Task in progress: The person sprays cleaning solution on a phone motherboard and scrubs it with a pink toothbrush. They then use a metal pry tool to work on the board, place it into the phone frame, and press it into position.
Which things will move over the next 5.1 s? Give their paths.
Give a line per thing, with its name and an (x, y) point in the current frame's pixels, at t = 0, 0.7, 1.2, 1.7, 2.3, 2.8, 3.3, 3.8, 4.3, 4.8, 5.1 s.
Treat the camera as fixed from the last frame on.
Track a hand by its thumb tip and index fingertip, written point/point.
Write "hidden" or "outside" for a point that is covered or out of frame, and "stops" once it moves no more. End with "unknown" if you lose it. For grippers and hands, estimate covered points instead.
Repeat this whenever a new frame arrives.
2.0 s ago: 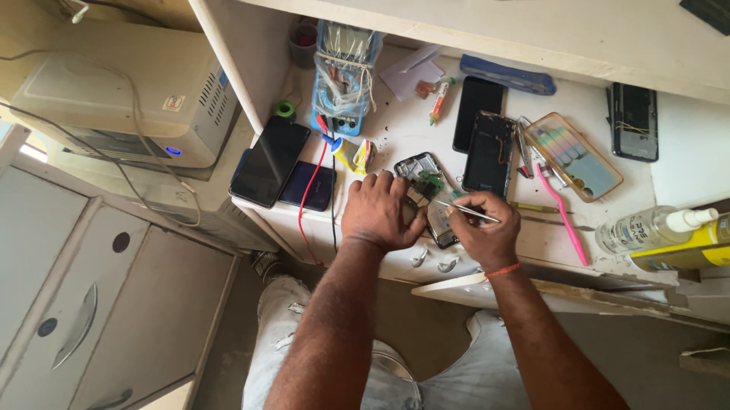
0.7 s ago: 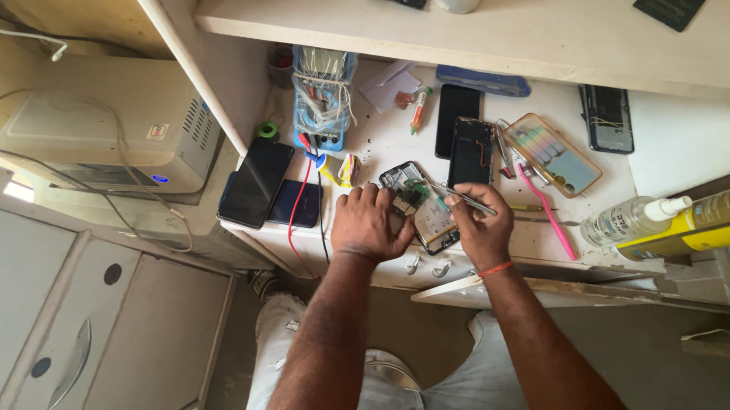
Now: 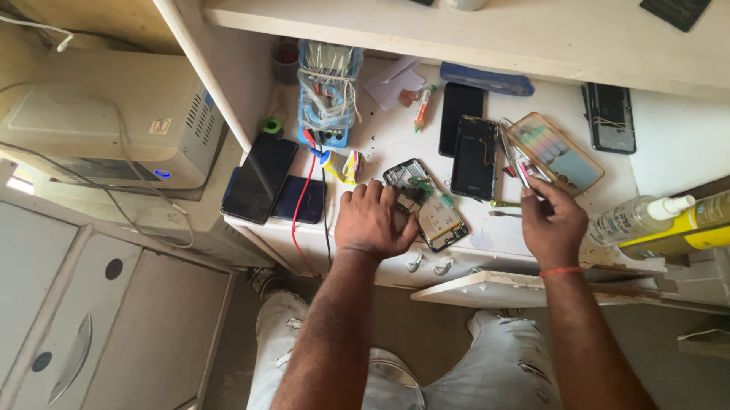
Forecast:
metal tweezers: (519, 166) (485, 199) stops
pink toothbrush: (537, 179) (546, 202) (520, 195) (445, 214) (427, 223) (444, 211) (433, 210) (443, 216) (441, 222) (441, 221) (453, 214)
right hand: (526, 191)/(530, 179) (551, 214)/(551, 206) (525, 210)/(526, 201) (463, 239)/(452, 216) (446, 248)/(434, 225) (460, 237)/(447, 213) (450, 234)/(440, 214) (462, 244)/(449, 220) (462, 251)/(449, 226) (462, 245)/(448, 223) (468, 239)/(456, 214)

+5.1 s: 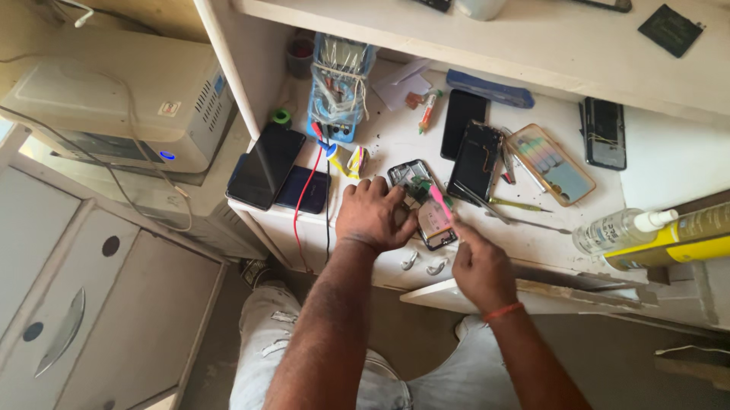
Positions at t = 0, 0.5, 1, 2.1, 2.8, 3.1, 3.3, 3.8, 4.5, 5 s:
pink toothbrush: (449, 216) (456, 216) (522, 201) stops
green phone motherboard: (416, 194) (416, 194) (416, 194) (446, 183) (454, 200) (464, 194) (458, 188) (444, 176) (474, 171) (428, 193)
left hand: (415, 218)/(399, 195) (413, 215)/(398, 198) (411, 216)/(392, 194) (415, 212)/(395, 185) (410, 217)/(402, 191) (409, 221)/(401, 189) (408, 222)/(400, 190) (408, 223)/(399, 190) (408, 222)/(397, 190) (417, 209)/(395, 178)
right hand: (462, 242)/(452, 217) (468, 240)/(459, 217) (522, 206)/(537, 178) (461, 193)/(466, 189) (474, 203)/(469, 189) (479, 199)/(473, 190) (470, 192)/(478, 185) (468, 182)/(469, 174) (493, 176)/(501, 170) (458, 186)/(460, 178)

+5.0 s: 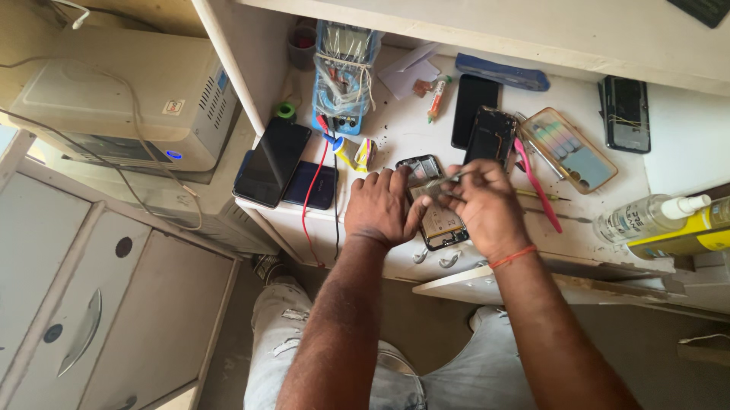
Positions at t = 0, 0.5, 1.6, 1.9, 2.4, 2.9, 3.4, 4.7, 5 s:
green phone motherboard: (439, 184) (421, 177) (424, 174) (425, 173) (426, 174) (429, 171) (449, 138) (422, 170) (423, 172)
left hand: (428, 200)/(404, 169) (416, 194)/(402, 188) (429, 209)/(410, 174) (428, 207)/(405, 174) (427, 207)/(405, 180) (426, 207)/(405, 187) (428, 207)/(406, 190) (427, 205)/(394, 158) (428, 206)/(394, 158)
right hand: (470, 175)/(472, 167) (429, 189)/(439, 171) (428, 190)/(430, 180) (433, 188)/(431, 180) (433, 185)/(432, 178) (436, 170)/(433, 168) (454, 131)/(453, 128) (428, 151)/(407, 146) (429, 152)/(406, 145)

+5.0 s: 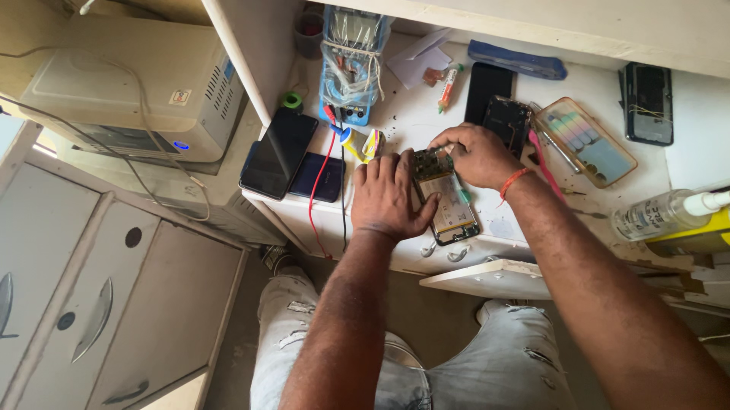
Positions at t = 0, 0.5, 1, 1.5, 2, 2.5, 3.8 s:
green phone motherboard: (432, 164) (430, 163) (427, 163) (430, 161) (430, 161) (430, 161) (456, 166)
open phone frame with battery: (444, 198) (444, 198) (444, 198) (444, 198) (441, 196) (445, 196) (456, 207)
left hand: (437, 199)/(403, 149) (436, 198)/(404, 153) (435, 198)/(408, 165) (435, 197)/(409, 173) (430, 192)/(410, 163) (442, 182)/(428, 169) (470, 160)/(469, 156)
right hand: (439, 144)/(415, 136) (439, 138)/(419, 133) (433, 146)/(425, 135) (464, 184)/(457, 172) (447, 182)/(452, 162) (441, 184)/(450, 166) (459, 150)/(454, 156)

